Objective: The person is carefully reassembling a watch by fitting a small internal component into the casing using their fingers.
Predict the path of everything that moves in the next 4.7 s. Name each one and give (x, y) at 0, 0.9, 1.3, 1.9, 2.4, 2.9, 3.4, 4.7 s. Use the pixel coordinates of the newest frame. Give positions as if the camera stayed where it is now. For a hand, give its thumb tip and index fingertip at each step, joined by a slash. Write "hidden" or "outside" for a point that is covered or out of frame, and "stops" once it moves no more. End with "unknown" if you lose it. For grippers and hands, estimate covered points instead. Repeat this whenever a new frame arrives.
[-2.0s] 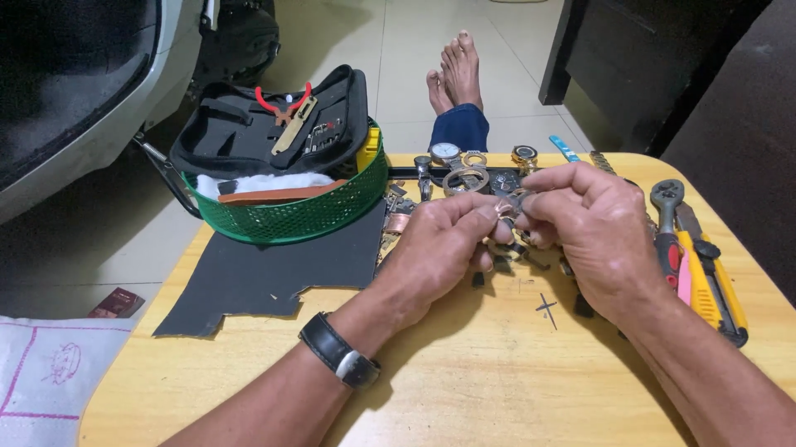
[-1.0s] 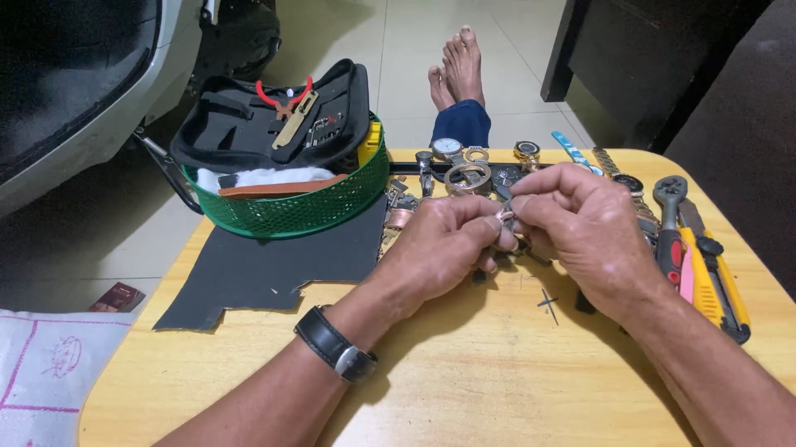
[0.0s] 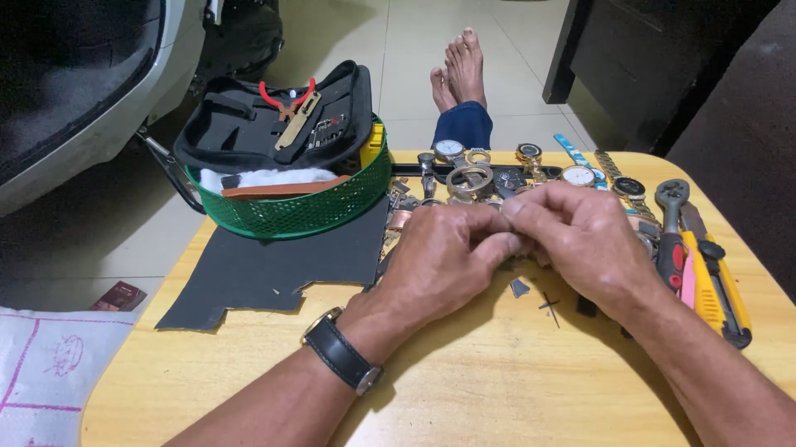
rose-gold watch case ring: (475, 188) (465, 186) (465, 201) (458, 195) (453, 194) (469, 192) (467, 193) (492, 239)
small black cleaning brush: hidden (527, 210) (514, 202) (493, 189) (498, 188) (484, 194) (481, 206) (489, 179)
left hand: (512, 242)/(519, 248) (456, 190)/(456, 171) (453, 193)/(461, 179) (438, 190)/(448, 177) (435, 186)/(440, 175) (437, 182)/(464, 181) (437, 181)/(457, 178) (491, 206)/(499, 205)
right hand: (513, 213)/(511, 226) (540, 229)/(562, 237) (539, 192)/(533, 195) (526, 210)/(523, 214) (533, 208)/(533, 214) (514, 215)/(510, 225) (509, 227)/(508, 237) (528, 206)/(521, 217)

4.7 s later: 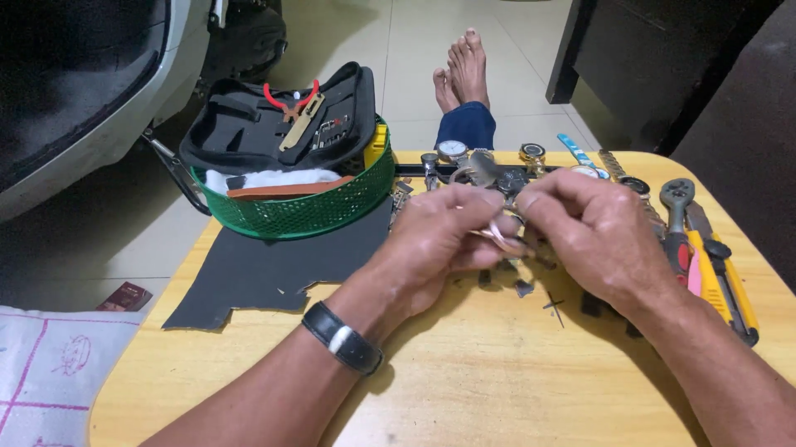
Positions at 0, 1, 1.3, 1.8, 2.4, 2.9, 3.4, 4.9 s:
rose-gold watch case ring: (495, 236) (481, 192) (470, 190) (475, 190) (475, 183) (472, 176) (465, 164) (462, 185)
small black cleaning brush: (491, 176) (496, 174) (497, 177) (493, 180) (494, 181) (492, 181) (525, 151) (496, 177)
left hand: (494, 203)/(501, 202) (469, 179)/(473, 179) (454, 165)/(462, 170) (452, 169)/(466, 176) (453, 162)/(466, 173) (455, 159)/(467, 155) (450, 152)/(464, 160) (485, 197)/(437, 149)
right hand: (530, 203)/(524, 215) (521, 204)/(512, 200) (525, 202)/(515, 195) (521, 205)/(514, 200) (520, 203)/(517, 208) (521, 202)/(518, 203) (548, 183)/(541, 189) (527, 201)/(517, 204)

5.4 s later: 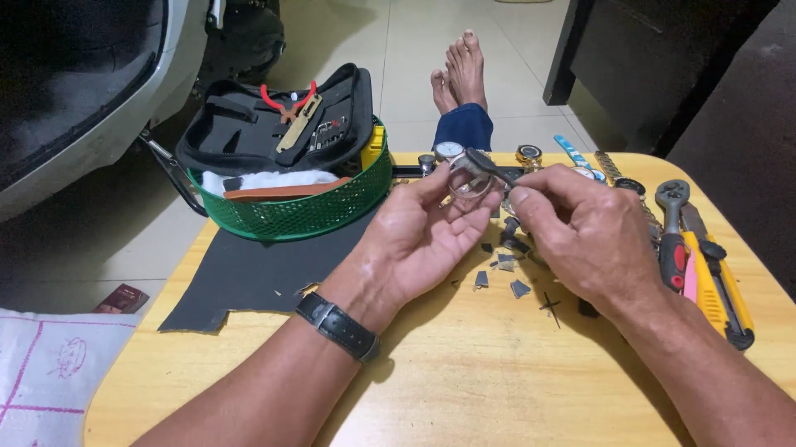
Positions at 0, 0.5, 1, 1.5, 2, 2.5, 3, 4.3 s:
rose-gold watch case ring: (468, 178) (460, 182) (475, 188) (470, 193) (485, 181) (458, 183) (453, 176) (435, 167)
small black cleaning brush: (494, 171) (500, 173) (497, 170) (490, 171) (494, 161) (483, 187) (489, 171) (510, 200)
left hand: (443, 167)/(469, 170) (435, 161)/(446, 165) (463, 169)/(481, 178) (496, 218)/(471, 171) (471, 172)/(485, 177) (441, 148)/(451, 164) (422, 144)/(453, 175) (403, 135)/(450, 172)
right hand: (525, 196)/(516, 193) (528, 198)/(522, 197) (523, 194)/(519, 196) (530, 195)/(518, 194) (526, 183)/(519, 186) (516, 205)/(511, 211) (524, 194)/(515, 191) (536, 227)/(525, 226)

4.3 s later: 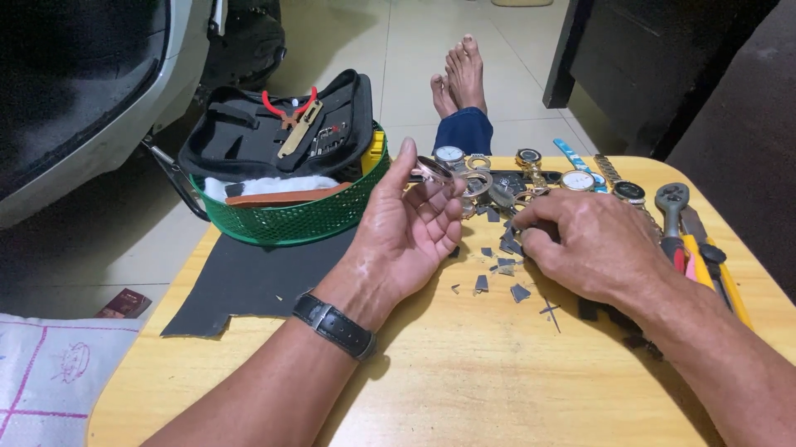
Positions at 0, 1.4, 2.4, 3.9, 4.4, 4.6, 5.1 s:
rose-gold watch case ring: (434, 173) (480, 206) (479, 201) (481, 211) (487, 217) (476, 207) (500, 227)
left hand: (403, 141)/(449, 177) (464, 184)/(481, 174) (457, 187)/(474, 185) (467, 200)/(483, 186) (474, 204)/(487, 192) (465, 198)/(478, 185) (493, 212)/(505, 203)
right hand: (535, 231)/(523, 231) (514, 203)/(503, 196) (517, 197)/(517, 187) (506, 218)/(508, 212) (511, 207)/(515, 200) (505, 216)/(510, 211) (523, 206)/(518, 201)

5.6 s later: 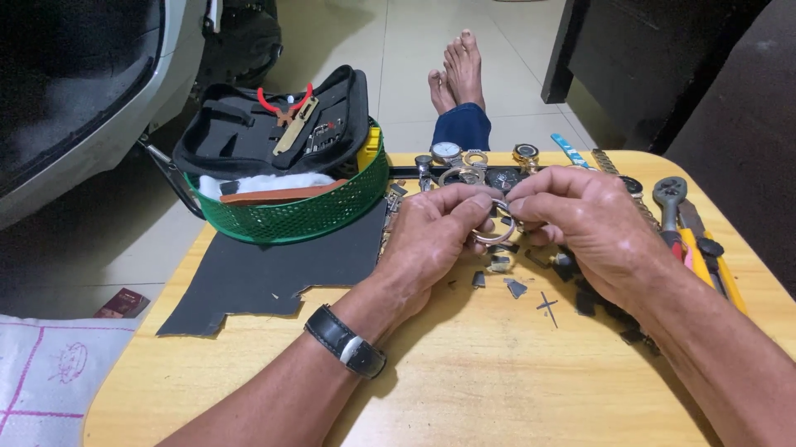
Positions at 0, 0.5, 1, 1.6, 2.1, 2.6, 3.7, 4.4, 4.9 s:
rose-gold watch case ring: (494, 223) (499, 224) (486, 206) (503, 211) (485, 195) (475, 195) (481, 203) (487, 204) (495, 204)
left hand: (486, 206)/(499, 197) (492, 209)/(503, 206) (475, 192)/(489, 191) (492, 199)/(495, 197) (479, 197)/(473, 171) (465, 189)/(474, 184) (465, 186)/(477, 180) (476, 194)/(476, 180) (478, 197)/(483, 179)
right hand: (516, 206)/(515, 205) (517, 201)/(513, 195) (514, 198)/(506, 185) (527, 187)/(522, 180) (525, 186)/(521, 192) (498, 204)/(501, 194) (501, 204)/(496, 180) (514, 200)/(515, 182) (523, 191)/(516, 185)

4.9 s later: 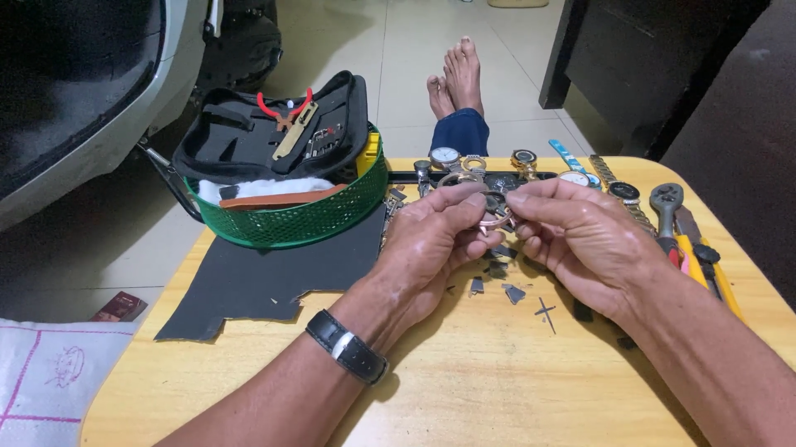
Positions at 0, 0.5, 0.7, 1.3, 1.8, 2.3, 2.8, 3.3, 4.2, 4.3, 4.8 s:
rose-gold watch case ring: (494, 210) (495, 210) (498, 211) (500, 212) (493, 209) (489, 209) (498, 208) (500, 206) (510, 201) (499, 195) (498, 194)
left hand: (477, 203)/(482, 185) (479, 202)/(487, 183) (485, 202)/(489, 184) (491, 214)/(494, 189) (480, 199)/(476, 183) (482, 197)/(474, 194) (497, 209)/(476, 191) (507, 225)/(499, 191) (512, 223)/(492, 180) (505, 218)/(476, 179) (501, 216)/(478, 182)
right hand: (521, 197)/(515, 191) (520, 197)/(507, 187) (521, 197)/(512, 182) (520, 199)/(509, 194) (516, 198)/(510, 192) (513, 204)/(504, 190) (524, 190)/(513, 189) (531, 193)/(519, 176) (533, 179)/(521, 179) (530, 193)/(515, 168) (521, 195)/(509, 170)

